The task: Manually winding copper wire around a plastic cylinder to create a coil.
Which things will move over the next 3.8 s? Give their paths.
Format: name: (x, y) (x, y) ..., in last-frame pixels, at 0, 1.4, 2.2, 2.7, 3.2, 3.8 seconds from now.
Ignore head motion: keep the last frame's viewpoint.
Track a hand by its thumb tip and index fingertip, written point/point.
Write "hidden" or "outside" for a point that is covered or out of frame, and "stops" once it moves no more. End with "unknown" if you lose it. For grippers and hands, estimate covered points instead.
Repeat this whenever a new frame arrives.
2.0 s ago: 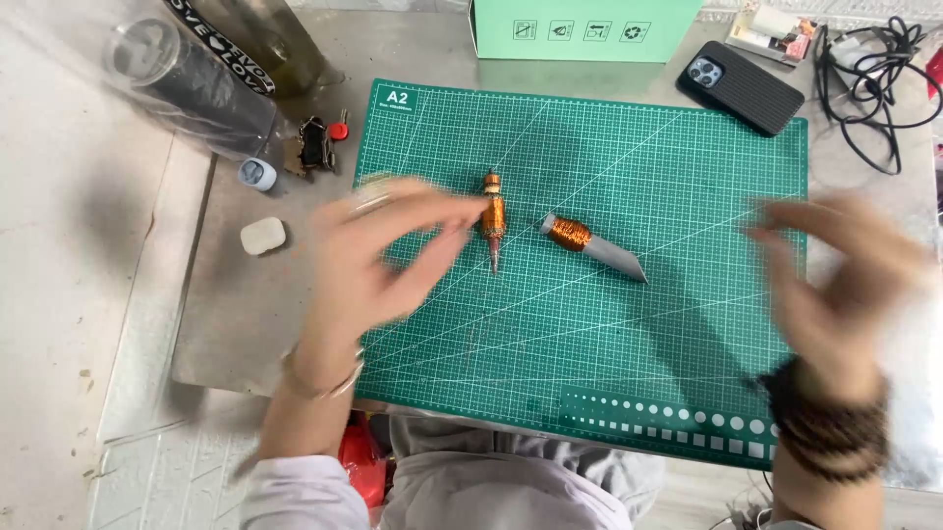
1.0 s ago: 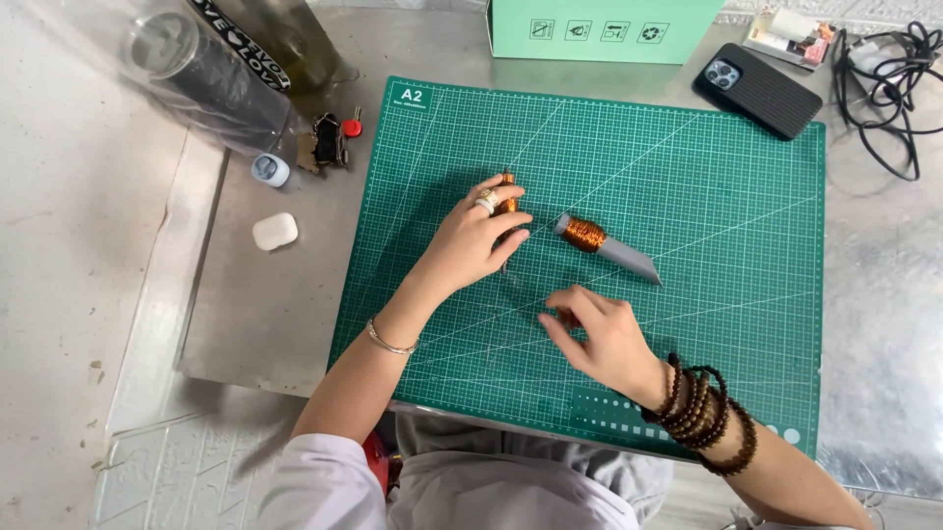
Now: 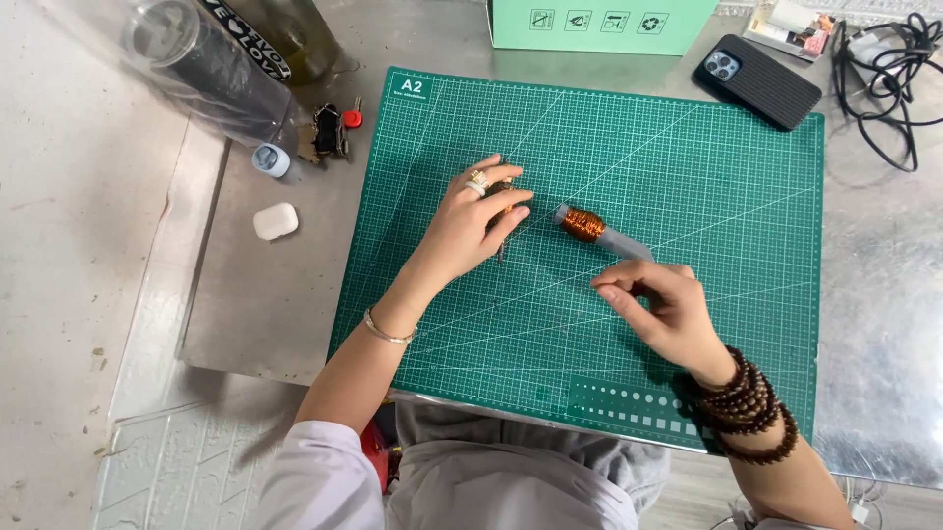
thin copper wire strand: (575, 287) (547, 309) (597, 336) (600, 357) (595, 351) (604, 336)
left hand: (526, 211)/(531, 203) (536, 312)/(536, 315) (587, 334)/(578, 340) (587, 353)/(576, 346) (587, 347)/(571, 347) (607, 271)/(611, 262)
right hand: (599, 287)/(590, 285) (582, 324)/(553, 287) (612, 355)/(601, 332) (629, 358)/(614, 357) (612, 358)/(601, 358) (633, 359)/(617, 361)

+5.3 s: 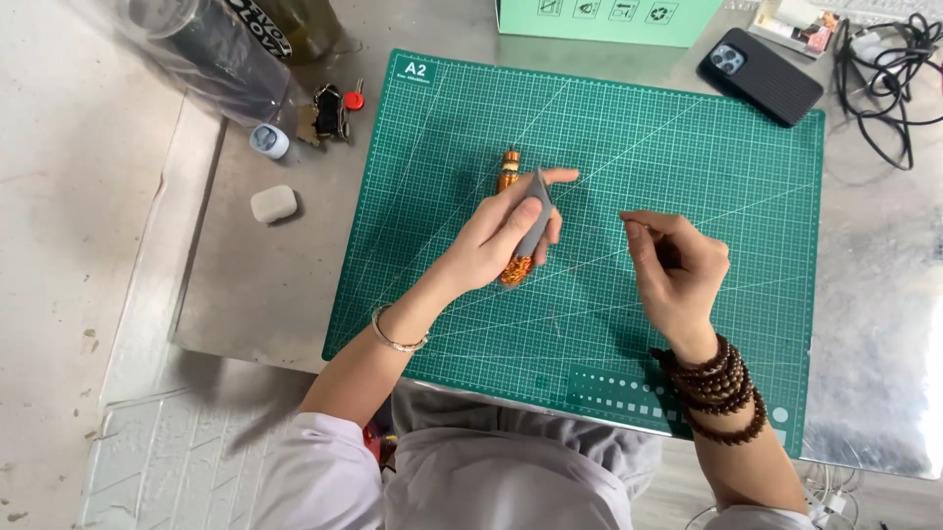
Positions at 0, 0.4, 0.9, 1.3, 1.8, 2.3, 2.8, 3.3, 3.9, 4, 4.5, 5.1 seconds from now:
grey plastic tube with copper coil: (529, 231) (528, 223) (553, 232) (556, 236) (568, 249) (568, 248) (569, 252) (570, 253) (558, 243) (557, 244) (566, 251) (576, 252)
thin copper wire strand: (604, 218) (597, 224) (595, 228) (597, 230) (590, 249) (602, 232) (590, 245) (595, 241) (600, 236) (599, 237) (583, 256) (582, 265)
left hand: (540, 202)/(575, 179) (557, 225)/(568, 183) (566, 249)/(575, 198) (571, 254)/(577, 210) (579, 265)/(592, 226) (576, 260)/(595, 224) (577, 260)/(604, 225) (570, 269)/(600, 232) (573, 257)/(582, 222) (573, 255)/(584, 222) (559, 273)/(589, 222) (572, 272)/(605, 224)
right hand: (633, 220)/(621, 217) (619, 229)/(609, 226) (615, 234)/(606, 230) (616, 239)/(607, 236) (597, 251)/(590, 249) (612, 243)/(604, 241) (598, 253)/(591, 249) (583, 266)/(567, 260) (621, 241)/(612, 238) (620, 242)/(610, 239) (588, 257)/(579, 255) (590, 275)/(564, 268)

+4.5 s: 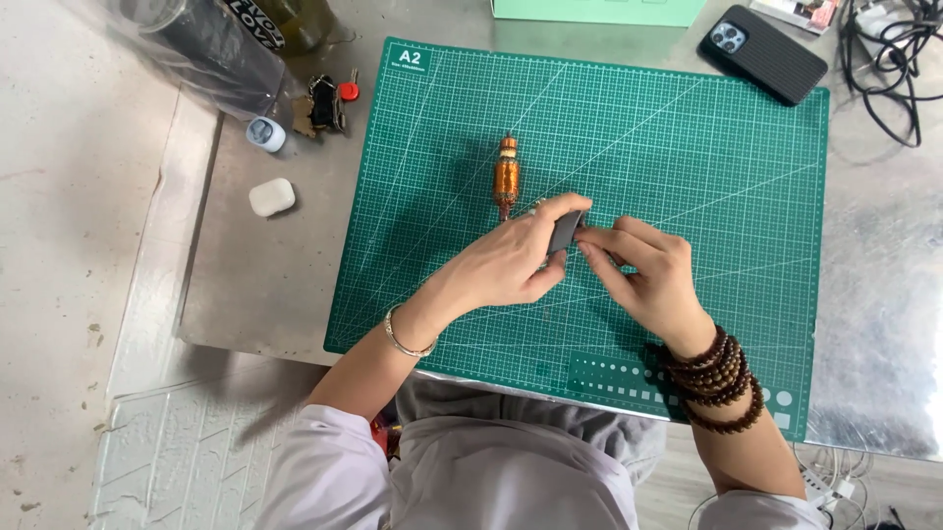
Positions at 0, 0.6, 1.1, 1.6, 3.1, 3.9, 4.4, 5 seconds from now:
left hand: (556, 258)/(585, 206) (568, 257)/(601, 207) (565, 251)/(583, 213) (568, 249)/(595, 235) (575, 245)/(589, 218) (571, 236)/(573, 240) (568, 248)/(586, 170) (558, 231)/(561, 219)
right hand: (585, 241)/(575, 239) (587, 259)/(560, 253) (601, 249)/(577, 229) (596, 242)/(609, 225) (594, 236)/(594, 235) stops

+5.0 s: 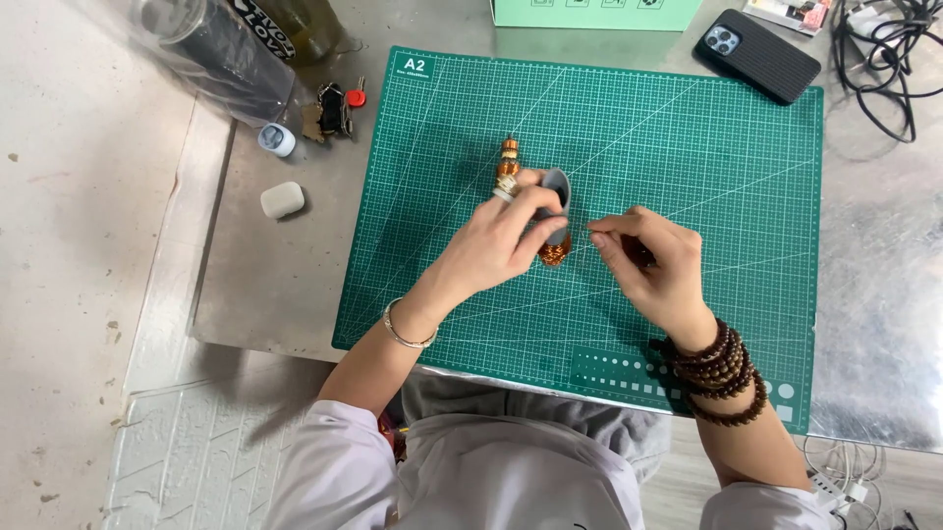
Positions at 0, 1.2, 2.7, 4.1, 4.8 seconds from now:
grey plastic tube with copper coil: (556, 218) (589, 284) (567, 261) (525, 213) (589, 293)
left hand: (558, 225)/(560, 213) (574, 233)/(569, 237) (558, 252)/(557, 245) (523, 212)/(517, 212) (553, 245)/(555, 247)
right hand: (595, 231)/(590, 229) (603, 213)/(588, 216) (610, 221)/(599, 217) (611, 237)/(607, 240) (598, 216)/(588, 222)

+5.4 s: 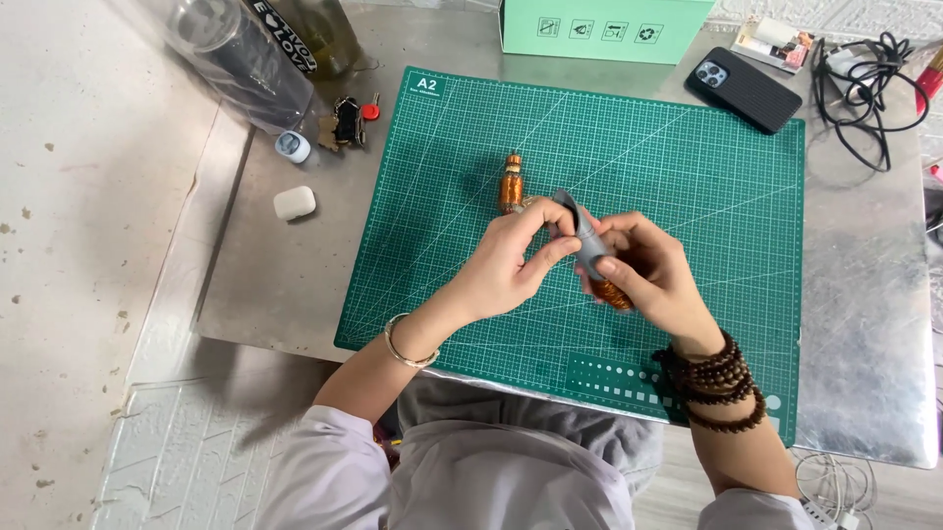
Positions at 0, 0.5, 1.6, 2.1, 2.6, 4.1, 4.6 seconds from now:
grey plastic tube with copper coil: (592, 253) (602, 236) (600, 224) (616, 212) (598, 260) (638, 199) (647, 210)
thin copper wire strand: hidden hidden hidden (584, 202) hidden (573, 221) hidden
left hand: (575, 239)/(575, 233) (581, 229)/(581, 229) (577, 216)/(588, 205) (571, 211)/(576, 204) (566, 235)/(566, 247) (543, 246)/(548, 247) (550, 241)/(558, 204)
right hand: (600, 267)/(586, 236) (612, 250)/(609, 204) (615, 238)/(611, 202) (627, 223)/(625, 186) (599, 247)/(571, 232) (653, 203)/(631, 173) (670, 211)/(651, 170)

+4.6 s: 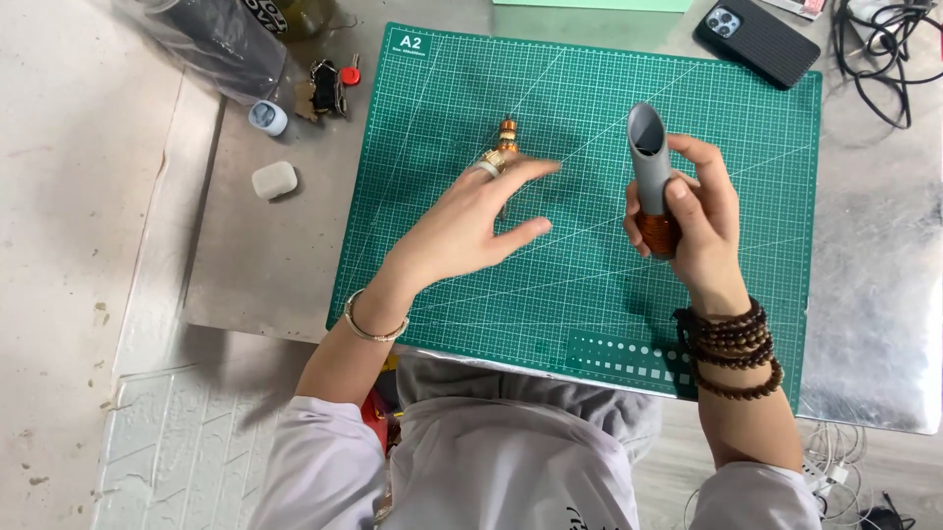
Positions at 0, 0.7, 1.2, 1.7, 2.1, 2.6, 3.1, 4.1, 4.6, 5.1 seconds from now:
grey plastic tube with copper coil: (653, 183) (609, 200) (601, 207) (599, 206) (603, 205) (598, 214) (592, 210) (590, 222) (589, 218) (577, 219)
thin copper wire strand: hidden hidden hidden hidden hidden hidden hidden (563, 205) (535, 188) (531, 220)
left hand: (547, 220)/(556, 178) (599, 190)/(588, 183) (588, 186)/(577, 202) (582, 194)/(585, 197) (595, 218)/(582, 182) (592, 211)/(577, 202) (584, 205)/(567, 199) (552, 201)/(545, 206) (522, 192)/(525, 187) (524, 218)/(528, 225)
right hand: (678, 183)/(658, 137) (627, 208)/(616, 153) (619, 217)/(615, 196) (621, 206)/(611, 198) (627, 204)/(611, 195) (609, 204)/(595, 197) (607, 206)/(596, 197) (599, 215)/(590, 210) (603, 212)/(596, 212) (596, 216)/(590, 217)

